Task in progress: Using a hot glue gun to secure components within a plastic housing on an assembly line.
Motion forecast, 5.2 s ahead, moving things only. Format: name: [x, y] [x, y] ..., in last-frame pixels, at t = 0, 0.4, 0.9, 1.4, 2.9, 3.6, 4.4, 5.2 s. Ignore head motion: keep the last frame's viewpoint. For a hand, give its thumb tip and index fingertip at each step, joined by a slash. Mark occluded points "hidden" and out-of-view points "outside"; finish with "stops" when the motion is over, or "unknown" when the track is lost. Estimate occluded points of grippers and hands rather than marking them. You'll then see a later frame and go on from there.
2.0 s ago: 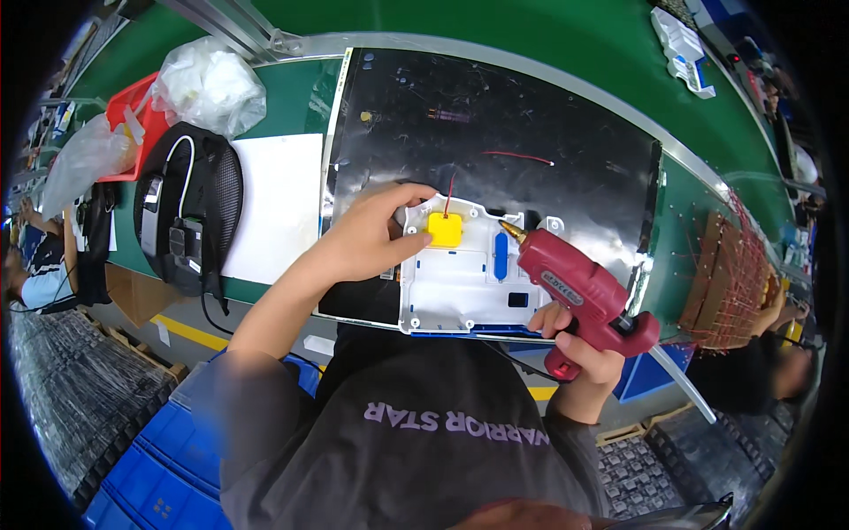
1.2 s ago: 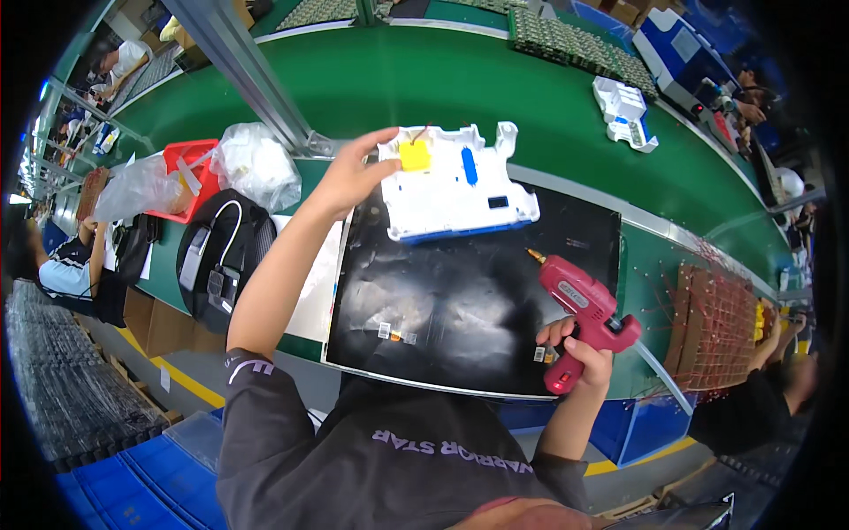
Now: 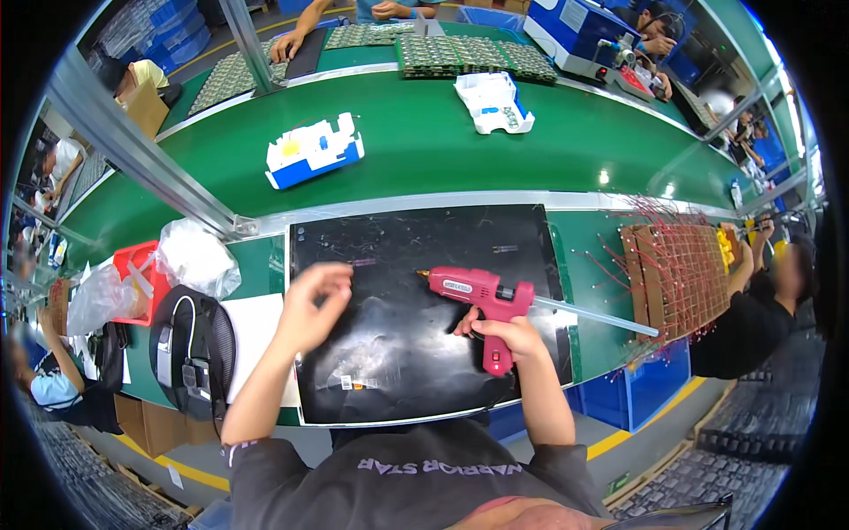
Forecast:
pink hot glue gun: [483, 294] [476, 282] [466, 274] [463, 274] [469, 272] [468, 271] [465, 275] [457, 278]
left hand: [346, 293]/[348, 272] [355, 355]/[354, 339] [374, 327]/[377, 320] [372, 323]/[376, 317] [384, 329]/[386, 325] [388, 326]/[390, 322] [387, 326]/[388, 322] [379, 328]/[381, 324]
right hand: [476, 326]/[474, 319] [467, 314]/[465, 309] [459, 302]/[457, 294] [460, 304]/[453, 297] [466, 306]/[459, 295] [468, 305]/[462, 293] [465, 309]/[458, 297] [448, 309]/[444, 301]

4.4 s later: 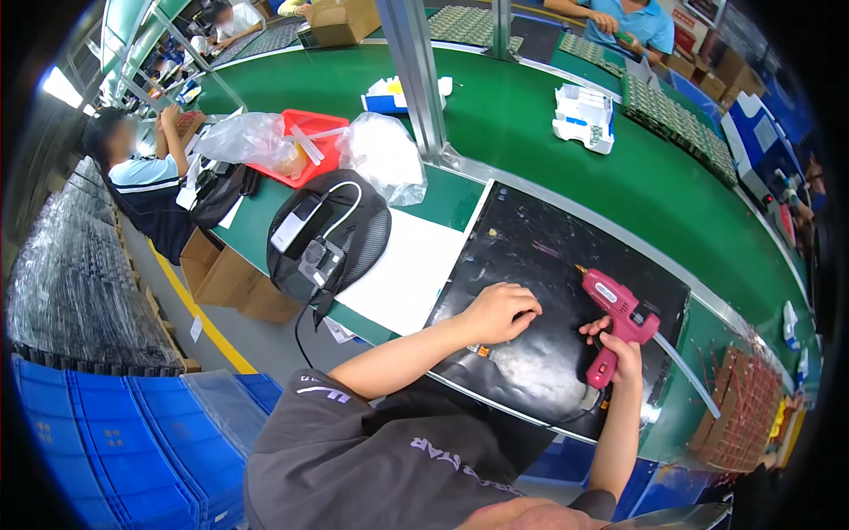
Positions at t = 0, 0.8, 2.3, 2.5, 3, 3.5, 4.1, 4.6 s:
right hand: [603, 338]/[602, 325] [590, 330]/[590, 321] stops

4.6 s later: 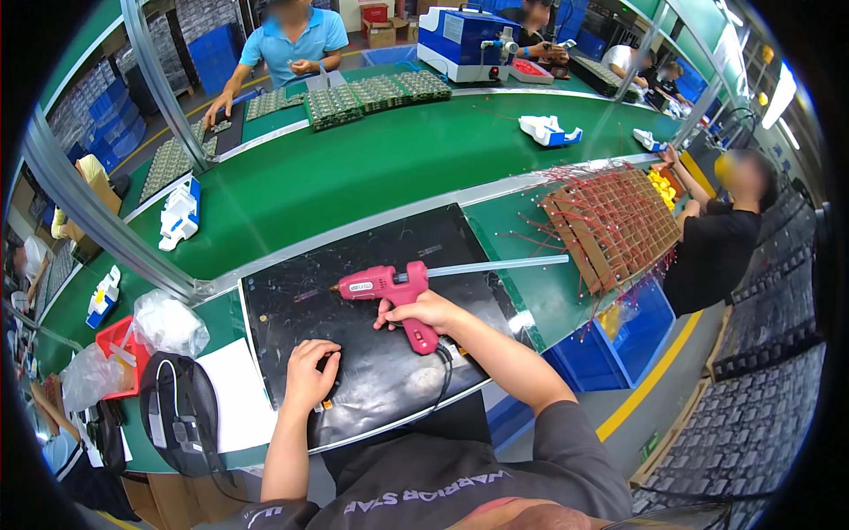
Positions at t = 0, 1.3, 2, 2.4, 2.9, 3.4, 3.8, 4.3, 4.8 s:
pink hot glue gun: [385, 285] [385, 285] [385, 285] [386, 285] [386, 284] [385, 284] [383, 285] [383, 289] [407, 298]
white and blue plastic housing with yellow part: [549, 131] [549, 131] [549, 131] [549, 131] [549, 131] [549, 131] [549, 131] [549, 131] [475, 133]

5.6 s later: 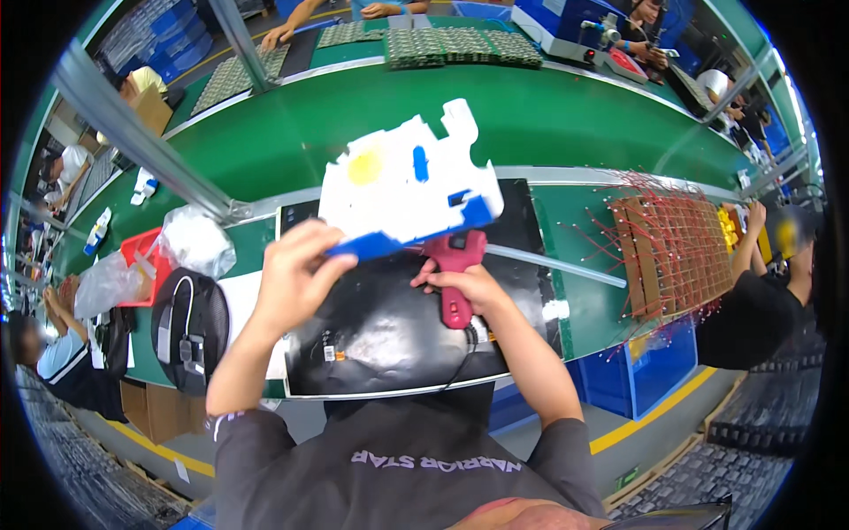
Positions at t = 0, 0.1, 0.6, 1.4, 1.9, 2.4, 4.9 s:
pink hot glue gun: [451, 252] [465, 259] [476, 233] [441, 294] [432, 306] [414, 325] [418, 331]
white and blue plastic housing with yellow part: [409, 185] [369, 229] [346, 328] [351, 327] [352, 332] [358, 337] [358, 337]
left hand: [350, 259]/[345, 243] [329, 308]/[323, 293] [334, 381]/[331, 369] [333, 274]/[332, 272] [349, 277]/[352, 266] [351, 288]/[356, 288] unknown
right hand: [430, 277]/[427, 268] [434, 274]/[430, 264] [464, 264]/[463, 250] [443, 345]/[434, 324] [435, 352]/[423, 337] [417, 366]/[409, 356] [418, 367]/[418, 358]

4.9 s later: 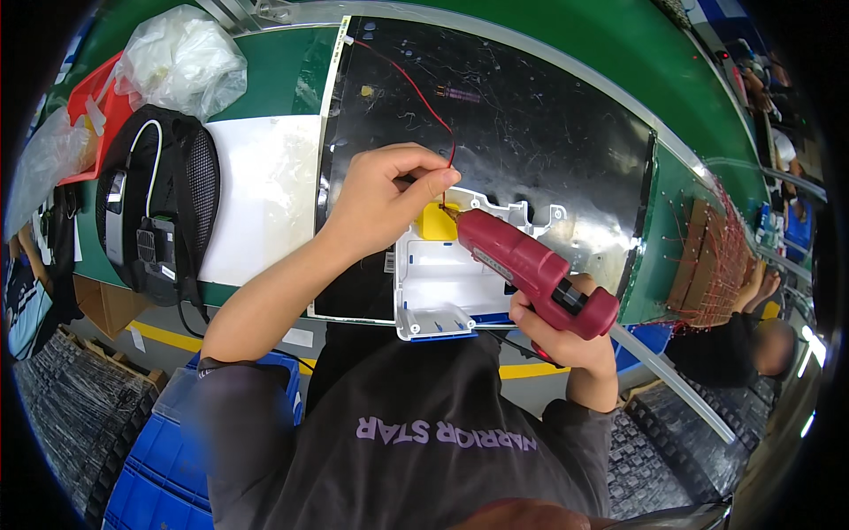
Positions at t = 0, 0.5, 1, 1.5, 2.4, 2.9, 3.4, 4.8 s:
pink hot glue gun: [531, 269] [532, 270] [534, 269] [536, 269] [536, 266] [540, 269] [547, 288] [543, 306]

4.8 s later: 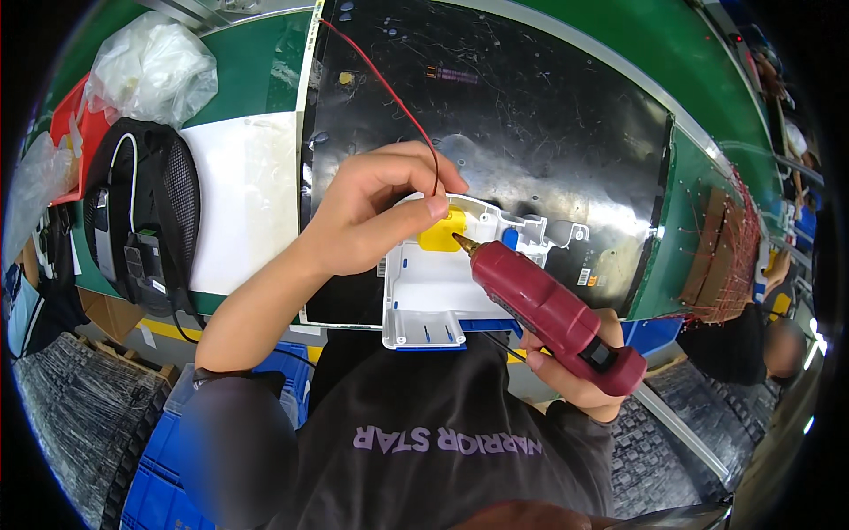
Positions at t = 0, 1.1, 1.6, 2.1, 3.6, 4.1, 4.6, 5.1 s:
pink hot glue gun: [549, 313] [551, 312] [596, 306] [654, 305] [603, 241] [625, 193] [608, 153] [612, 154]
white and blue plastic housing with yellow part: [460, 274] [462, 271] [483, 286] [514, 76] outside hidden hidden hidden
left hand: [441, 204]/[430, 213] [429, 173]/[435, 153] [417, 204]/[420, 164] [376, 10]/outside outside [451, 222]/[459, 196] [478, 228]/[486, 217] [460, 197]/[472, 181]
right hand: [531, 357]/[543, 343] [536, 358]/[542, 344] [563, 356]/[571, 340] [613, 352]/[624, 331] [576, 280]/[575, 269] [592, 232]/[593, 218] [585, 190]/[582, 172] [590, 191]/[586, 171]

